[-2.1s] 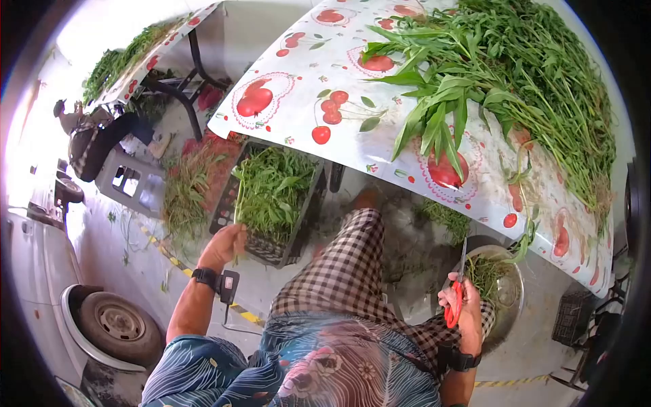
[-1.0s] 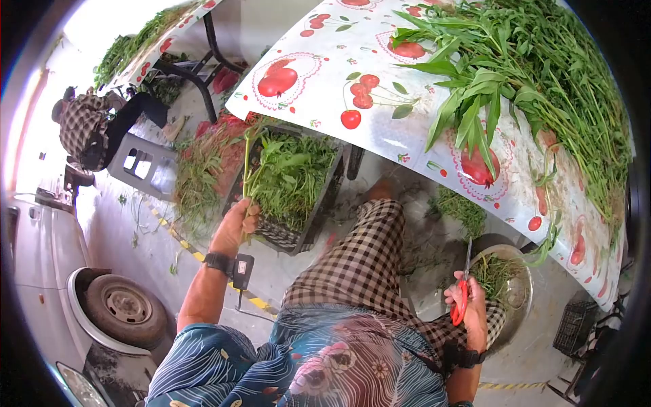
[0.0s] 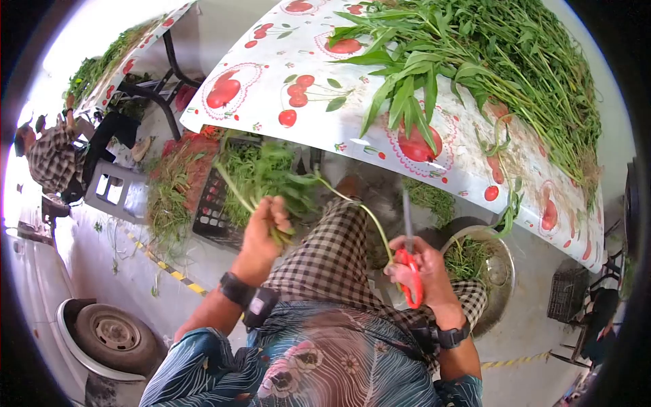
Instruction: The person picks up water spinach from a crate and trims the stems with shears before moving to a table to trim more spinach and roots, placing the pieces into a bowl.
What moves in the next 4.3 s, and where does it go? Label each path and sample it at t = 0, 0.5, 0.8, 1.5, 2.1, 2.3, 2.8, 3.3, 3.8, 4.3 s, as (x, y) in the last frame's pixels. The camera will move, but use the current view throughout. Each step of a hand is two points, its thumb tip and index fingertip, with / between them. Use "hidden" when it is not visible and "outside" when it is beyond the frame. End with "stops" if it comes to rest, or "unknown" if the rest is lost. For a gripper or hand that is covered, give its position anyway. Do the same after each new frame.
red-handled scissors: (409, 256) (464, 288) (464, 301) (471, 310) (500, 318) (499, 316) (490, 298) (478, 290) (470, 289) (468, 288)
small bunch of water spinach: (264, 191) (324, 220) (360, 216) (423, 224) (471, 237) (451, 230) (392, 251) (253, 181) (216, 174) (241, 171)
thin water spinach stem: (362, 208) (417, 228) (421, 257) (479, 257) hidden hidden hidden hidden hidden hidden
left hand: (263, 197)/(272, 198) (336, 225)/(346, 225) (388, 220)/(399, 219) (442, 228)/(445, 228) (473, 247)/(475, 250) (452, 238)/(456, 242) (386, 276)/(392, 281) (246, 181)/(263, 191) (215, 192)/(220, 199) (251, 199)/(243, 193)
right hand: (391, 269)/(393, 246) (444, 299)/(444, 279) (448, 309)/(448, 291) (469, 312)/(459, 302) (511, 312)/(498, 305) (513, 311)/(499, 302) (502, 290)/(488, 283) (490, 282)/(478, 277) (480, 277)/(468, 274) (478, 277)/(469, 274)

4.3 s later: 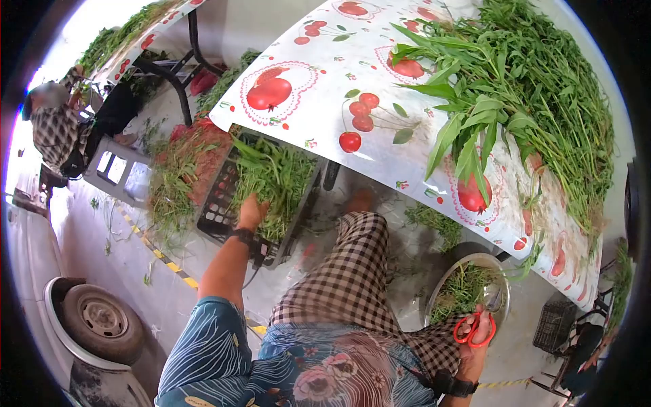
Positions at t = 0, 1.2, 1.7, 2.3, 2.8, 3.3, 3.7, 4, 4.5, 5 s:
red-handled scissors: (477, 319) (448, 310) (407, 269) (429, 284) (417, 277) (401, 261) (354, 255) (329, 242) (331, 231) (330, 229)
thick bare water spinach stem: hidden hidden hidden hidden hidden hidden (235, 203) (246, 218) (281, 233) (273, 234)
left hand: (268, 203)/(259, 195) (286, 221)/(290, 220) (278, 219)/(279, 222) (296, 209)/(293, 206) (297, 204)/(295, 202) (270, 196)/(270, 191) (230, 235)/(238, 230) (238, 266)/(245, 257) (256, 286)/(271, 276) (246, 292)/(260, 285)
right hand: (487, 310)/(479, 306) (440, 320)/(439, 296) (396, 276)/(402, 267) (434, 272)/(420, 279) (421, 265)/(410, 273) (395, 257)/(398, 260) (348, 265)/(343, 246) (325, 252)/(321, 235) (322, 243)/(327, 224) (321, 240)/(324, 218)

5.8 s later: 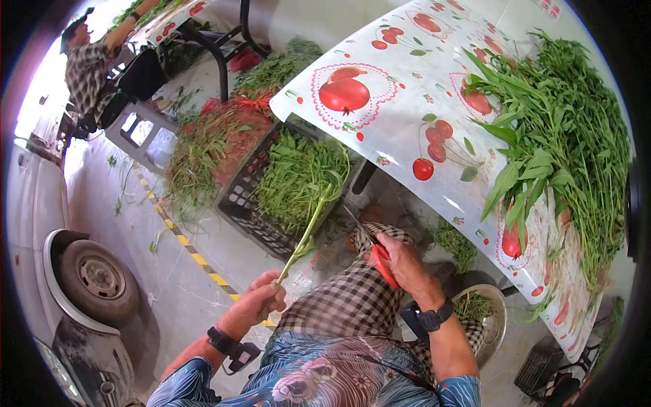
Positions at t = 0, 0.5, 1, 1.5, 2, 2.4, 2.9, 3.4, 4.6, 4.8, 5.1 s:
red-handled scissors: (375, 247) (369, 248) (366, 247) (365, 246) (363, 246) (353, 246) (324, 241) (419, 266) (485, 341) (548, 346) (593, 336)
thick bare water spinach stem: (305, 237) (309, 235) (309, 236) (307, 235) (306, 237) (302, 239) (254, 232) (279, 203) hidden hidden hidden
left hand: (275, 285)/(286, 276) (280, 284)/(285, 272) (280, 284)/(285, 273) (278, 282)/(283, 273) (277, 283)/(283, 274) (270, 285)/(276, 279) (251, 270)/(254, 261) (270, 233)/(273, 227) (427, 255)/(438, 250) (504, 274)/(517, 274) (547, 262)/(552, 259)
right hand: (367, 256)/(375, 243) (371, 245)/(354, 246) (363, 241)/(354, 247) (362, 237)/(356, 257) (358, 242)/(353, 254) (343, 242)/(353, 262) (322, 236)/(315, 242) (414, 268)/(407, 264) (476, 369)/(468, 332) (536, 355)/(544, 330) (587, 331)/(592, 325)

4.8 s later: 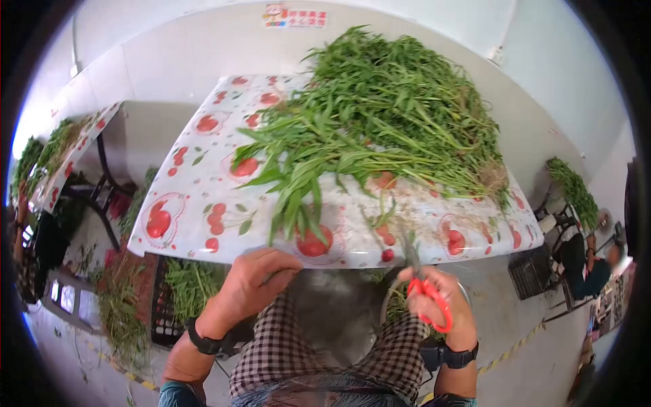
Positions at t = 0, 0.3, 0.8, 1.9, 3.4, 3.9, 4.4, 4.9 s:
red-handled scissors: (421, 285) (500, 226) (434, 177) (465, 205) (488, 225) (466, 237) (441, 213) (505, 179)
long branching water spinach stalk: hidden hidden hidden hidden (381, 158) (403, 132) (388, 221) (447, 230)
left hand: (288, 273)/(294, 266) (345, 235)/(351, 229) (343, 227)/(345, 223) (363, 241)/(374, 227) (337, 162)/(340, 151) (348, 128)/(345, 133) (322, 272)/(327, 265) (362, 300)/(365, 295)
right hand: (408, 301)/(406, 277) (485, 230)/(489, 220) (440, 184)/(441, 177) (465, 207)/(465, 193) (481, 223)/(478, 214) (470, 231)/(453, 230) (444, 199)/(431, 203) (495, 173)/(498, 158)

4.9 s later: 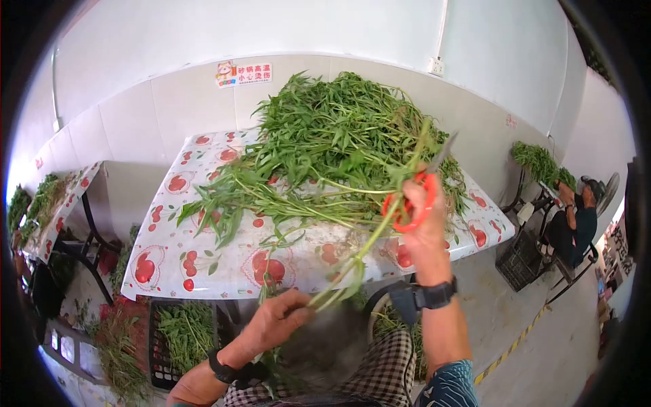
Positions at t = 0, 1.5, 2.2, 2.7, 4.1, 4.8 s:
red-handled scissors: (420, 186) (367, 223) (343, 259) (344, 254) (365, 235) (327, 233)
long branching water spinach stalk: (368, 244) (341, 221) (330, 223) (330, 225) (296, 224) (265, 247)
leafy water spinach sprig: hidden (211, 240) (199, 260) (198, 260) (205, 232) (192, 197)
left hand: (308, 315)/(311, 311) (313, 225)/(312, 223) (303, 224)/(304, 225) (306, 227)/(306, 227) (232, 234)/(225, 235) (202, 193)/(199, 188)
right hand: (405, 184)/(411, 169) (359, 213)/(365, 203) (347, 245)/(327, 261) (343, 242)/(326, 256) (361, 231)/(353, 230) (319, 238)/(319, 222)

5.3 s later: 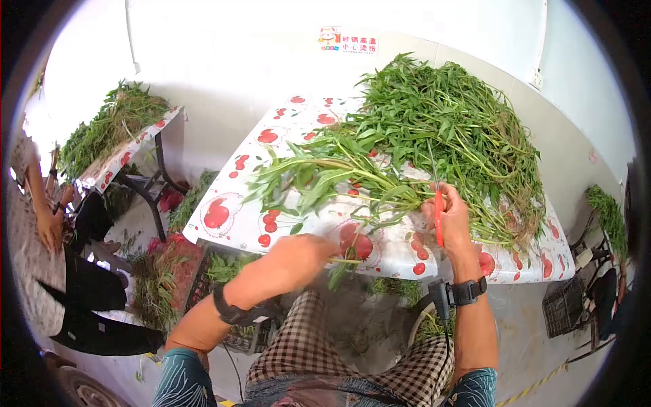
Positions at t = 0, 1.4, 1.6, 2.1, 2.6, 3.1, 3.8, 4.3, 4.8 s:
red-handled scissors: (437, 198) (425, 215) (427, 213) (447, 230) (471, 277) (433, 290) (397, 272) (400, 274) (406, 274)
long branching water spinach stalk: (361, 183) (359, 216) (363, 216) (359, 223) (391, 211) (382, 220) (370, 220) (371, 219) (365, 223)
left hand: (320, 265)/(333, 253) (325, 210)/(328, 203) (330, 212)/(330, 203) (323, 221)/(325, 214) (315, 202)/(313, 196) (349, 220)/(349, 213) (354, 222)/(355, 212) (353, 219)/(351, 214) (344, 217)/(346, 212)
right hand: (423, 204)/(433, 186) (420, 218)/(423, 203) (421, 217)/(425, 201) (446, 221)/(433, 218) (485, 270)/(452, 266) (439, 288)/(411, 284) (399, 270)/(377, 272) (404, 270)/(384, 276) (413, 265)/(390, 272)

